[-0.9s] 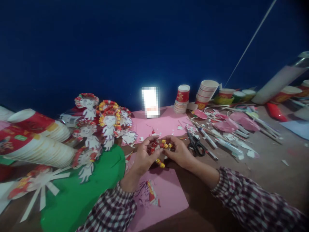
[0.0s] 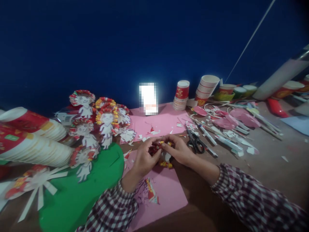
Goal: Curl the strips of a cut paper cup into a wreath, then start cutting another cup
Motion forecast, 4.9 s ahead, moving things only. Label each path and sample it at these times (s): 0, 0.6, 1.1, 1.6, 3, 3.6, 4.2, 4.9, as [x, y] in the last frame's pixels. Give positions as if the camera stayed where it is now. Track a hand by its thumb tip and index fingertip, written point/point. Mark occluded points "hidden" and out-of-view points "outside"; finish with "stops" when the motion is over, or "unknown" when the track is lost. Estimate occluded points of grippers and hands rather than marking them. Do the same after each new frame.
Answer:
left hand: [162, 148]/[162, 139] [158, 145]/[157, 137] [156, 142]/[156, 137] [158, 145]/[156, 137] [158, 144]/[156, 136] [161, 149]/[159, 135] [161, 147]/[160, 142] [161, 145]/[159, 142]

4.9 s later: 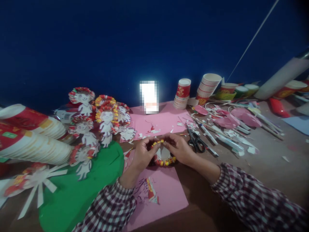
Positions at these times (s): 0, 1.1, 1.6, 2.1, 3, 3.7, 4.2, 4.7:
curled paper cup wreath: [163, 153] [162, 155] [162, 152] [160, 153] [158, 144] [161, 150] [160, 151] [161, 145]
left hand: [162, 144]/[160, 141] [160, 143]/[161, 138] [160, 144]/[158, 135] [161, 143]/[159, 136] [153, 137]/[151, 130] [161, 144]/[162, 138] [160, 142]/[161, 138] [154, 137]/[157, 133]
right hand: [163, 143]/[160, 140] [162, 147]/[159, 139] [161, 144]/[162, 136] [161, 146]/[159, 139] [161, 146]/[161, 139] [162, 141]/[163, 139] [161, 143]/[161, 139] [163, 141]/[165, 133]

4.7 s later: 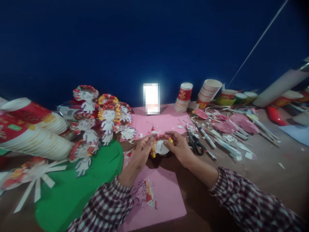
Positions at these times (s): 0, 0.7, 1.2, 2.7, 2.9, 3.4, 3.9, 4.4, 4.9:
curled paper cup wreath: [161, 146] [160, 150] [160, 150] [160, 148] [161, 147] [159, 146] [163, 141] stops
left hand: [155, 138]/[158, 133] [160, 143]/[161, 139] [158, 142]/[160, 139] [161, 146]/[158, 135] [161, 146]/[158, 134] [159, 142]/[156, 134] [162, 145]/[158, 133] [159, 142]/[154, 132] [157, 144]/[154, 133]
right hand: [163, 142]/[166, 134] [162, 144]/[162, 142] [161, 148]/[161, 140] [162, 143]/[161, 143] [161, 144]/[160, 142] [161, 146]/[160, 140] [165, 141]/[167, 134] [162, 145]/[164, 136] [160, 145]/[163, 136]

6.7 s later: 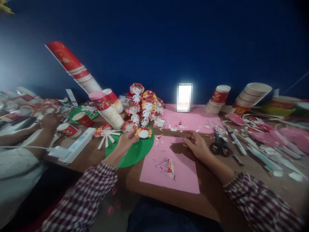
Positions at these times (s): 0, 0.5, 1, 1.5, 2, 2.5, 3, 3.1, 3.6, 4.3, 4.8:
red paper cup: [221, 94] [221, 94] [221, 94] [221, 94] [221, 94] [220, 91] [234, 77] [226, 82] [178, 133] [182, 143] [182, 144]
small red and white paper cutout: [171, 168] [171, 168] [170, 172] [182, 159] [193, 147] [193, 147] [193, 147] [193, 147] hidden hidden hidden
left hand: [141, 136]/[139, 132] [137, 136]/[135, 133] [143, 140]/[143, 136] [163, 154]/[166, 148] [178, 159]/[181, 149] [185, 144]/[187, 139] [184, 143]/[186, 136] [183, 140]/[184, 132] [173, 134]/[173, 133] [176, 140]/[172, 144] [176, 136]/[171, 142]
right hand: [184, 138]/[185, 133] [184, 139]/[182, 136] [171, 167]/[170, 170] [180, 152]/[177, 151] [207, 136]/[204, 133] [220, 90]/[226, 81] [234, 77]/[247, 65] [229, 83]/[242, 71] [186, 138]/[187, 129] [179, 152]/[183, 135] [179, 150]/[182, 133]

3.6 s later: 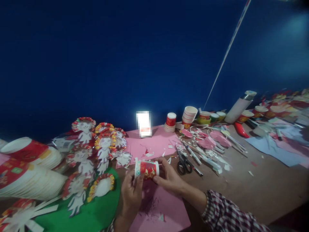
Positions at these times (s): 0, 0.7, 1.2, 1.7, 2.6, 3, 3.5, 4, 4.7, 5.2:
red paper cup: [147, 170] [153, 179] [152, 181] [152, 182] [153, 180] [154, 178] [154, 175] [154, 177] [154, 173] [153, 172]
left hand: [141, 175]/[140, 174] [146, 181]/[142, 189] [145, 177]/[140, 188] [139, 176]/[143, 177] [140, 175]/[141, 186] [141, 174]/[144, 178] [141, 174]/[143, 178] [140, 175]/[141, 183] [146, 176]/[141, 183] [132, 173]/[139, 177]
right hand: [155, 179]/[154, 163] [151, 199]/[152, 172] [151, 194]/[150, 169] [151, 194]/[150, 170] [152, 193]/[151, 169] [153, 188]/[151, 167] [154, 185]/[154, 164] [154, 187]/[153, 166] [153, 185]/[155, 162] [156, 179]/[156, 162]

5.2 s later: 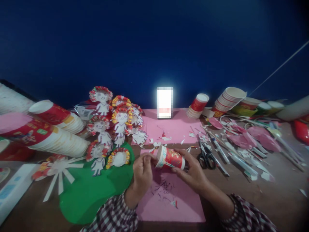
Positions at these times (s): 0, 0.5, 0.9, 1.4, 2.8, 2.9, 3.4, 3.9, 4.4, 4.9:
red paper cup: [170, 159] [171, 163] [171, 162] [171, 161] [171, 162] [172, 162] [172, 162] [172, 166] stops
left hand: [148, 156]/[155, 161] [166, 166]/[156, 173] [160, 163]/[156, 171] [154, 160]/[157, 162] [164, 164]/[158, 169] [166, 166]/[160, 171] [163, 165]/[160, 172] [151, 160]/[155, 163] [170, 170]/[161, 174] [163, 167]/[161, 172]
right hand: [173, 168]/[175, 150] [170, 179]/[173, 153] [171, 175]/[173, 154] [171, 172]/[174, 152] [171, 178]/[173, 152] [172, 180]/[174, 150] [171, 177]/[173, 152] [171, 177]/[172, 153] [168, 183]/[171, 154] [168, 182]/[170, 154]

